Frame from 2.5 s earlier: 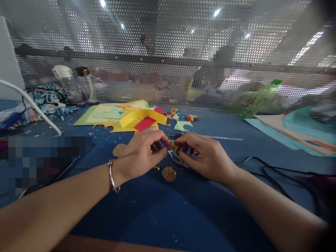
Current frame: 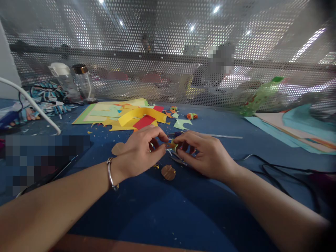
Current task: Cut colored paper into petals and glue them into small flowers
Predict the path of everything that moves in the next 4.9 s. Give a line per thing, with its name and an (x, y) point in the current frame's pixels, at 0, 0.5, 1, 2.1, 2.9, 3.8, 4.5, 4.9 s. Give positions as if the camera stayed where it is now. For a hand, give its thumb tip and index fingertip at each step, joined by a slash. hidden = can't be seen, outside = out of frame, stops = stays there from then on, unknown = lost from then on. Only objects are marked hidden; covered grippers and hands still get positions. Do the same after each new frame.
small paper flower with green leaves: (173, 145) (173, 145) (173, 145) (172, 145) (172, 142) (172, 143) (170, 150) (169, 152)
left hand: (165, 146)/(167, 144) (164, 147)/(168, 144) (167, 145)/(169, 142) (170, 144)/(167, 136) (167, 145)/(166, 141) (167, 148)/(169, 147) (167, 153)/(166, 151) (165, 155)/(165, 153)
right hand: (180, 150)/(174, 147) (179, 149)/(174, 148) (180, 149)/(174, 147) (178, 150)/(173, 147) (178, 148)/(172, 143) (179, 147)/(172, 144) (175, 151)/(169, 152) (174, 153)/(169, 155)

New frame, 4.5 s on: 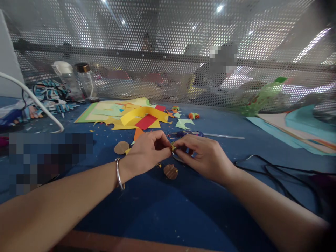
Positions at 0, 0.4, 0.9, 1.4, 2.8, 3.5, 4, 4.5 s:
small paper flower with green leaves: (173, 148) (173, 150) (172, 150) (168, 142) (163, 131) stops
blue hot glue gun: (193, 134) (193, 134) (193, 134) (197, 137) (234, 105) (207, 129) (206, 132) (206, 133)
left hand: (170, 152)/(169, 150) (168, 154)/(169, 152) (168, 155)/(168, 154) (164, 143)/(163, 142) (163, 135)/(158, 133) (166, 134)/(159, 132) (166, 136)/(159, 133) (166, 137)/(159, 134)
right hand: (178, 150)/(173, 151) (177, 152)/(172, 154) (177, 152)/(172, 156) (195, 135)/(194, 137) (231, 102)/(229, 111) (191, 140)/(200, 148) (189, 142)/(187, 142) (189, 143)/(186, 141)

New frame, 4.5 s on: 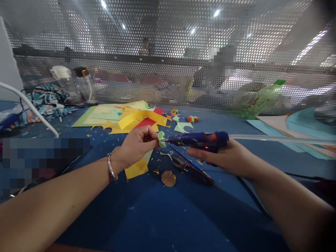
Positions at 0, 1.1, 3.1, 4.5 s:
small paper flower with green leaves: (161, 139) (161, 139) (160, 140) (166, 145)
left hand: (163, 143)/(155, 140) (162, 144)/(156, 141) (158, 144)/(156, 141) (163, 147)/(163, 145)
right hand: (186, 150)/(184, 147) (187, 150)/(179, 141) (195, 143)/(218, 151) (175, 152)/(175, 156)

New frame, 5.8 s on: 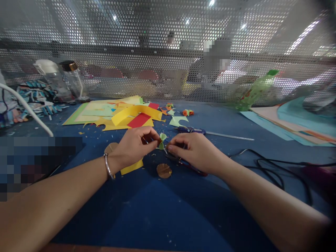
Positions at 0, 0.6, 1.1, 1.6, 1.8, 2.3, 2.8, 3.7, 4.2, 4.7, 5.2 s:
right hand: (169, 147)/(169, 153) (171, 150)/(168, 153) (171, 156)/(168, 158) (171, 145)/(167, 148) (171, 145)/(167, 148) (170, 146)/(168, 148) (170, 144)/(165, 139) (168, 146)/(163, 145) (168, 143)/(165, 139) (163, 142)/(163, 145) (165, 142)/(166, 146)

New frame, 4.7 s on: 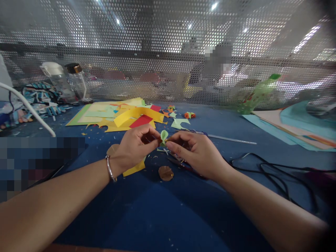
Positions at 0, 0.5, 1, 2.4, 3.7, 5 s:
small paper flower with green leaves: (164, 138) (165, 140) (162, 138) (182, 124) (182, 128) (182, 128)
left hand: (161, 141)/(160, 141) (161, 144)/(160, 144) (159, 140)/(160, 138) (140, 137)/(145, 137) (134, 136)/(132, 129) unknown
right hand: (166, 144)/(166, 147) (168, 145)/(169, 148) (168, 145)/(168, 144) (187, 122)/(188, 125) (215, 121)/(220, 122) (146, 167)/(145, 168)

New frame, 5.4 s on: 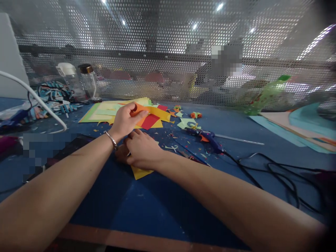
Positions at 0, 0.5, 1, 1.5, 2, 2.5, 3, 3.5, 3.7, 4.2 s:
orange paper piece: (140, 114) (156, 135) (157, 140) (167, 134) (166, 136) (171, 127) (170, 127) (163, 122) (163, 123) (162, 120)
brown cardboard disc: (122, 153) (156, 150) (163, 147) (168, 141) (166, 142) (172, 134) (171, 134) (165, 129) (165, 129) (164, 126)
dark-handled scissors: (192, 157) (192, 157) (192, 157) (192, 157) (192, 157) (192, 157) (192, 157) (192, 157) (195, 159) (191, 150)
left hand: (147, 112)/(137, 116) (161, 129)/(157, 138) (166, 135)/(170, 141) (167, 148)/(172, 140) (169, 145)/(169, 128) (171, 126)/(173, 130) (177, 136)/(175, 132) (168, 131)/(166, 132) (168, 131)/(167, 133) (168, 127)/(168, 131)
right hand: (122, 158)/(126, 147) (153, 159)/(156, 145) (163, 155)/(163, 141) (168, 147)/(168, 128) (170, 139)/(170, 133) (179, 130)/(179, 127) (178, 131)/(179, 130) (190, 159)/(197, 160) (192, 162)/(196, 160) (191, 152)/(191, 151)

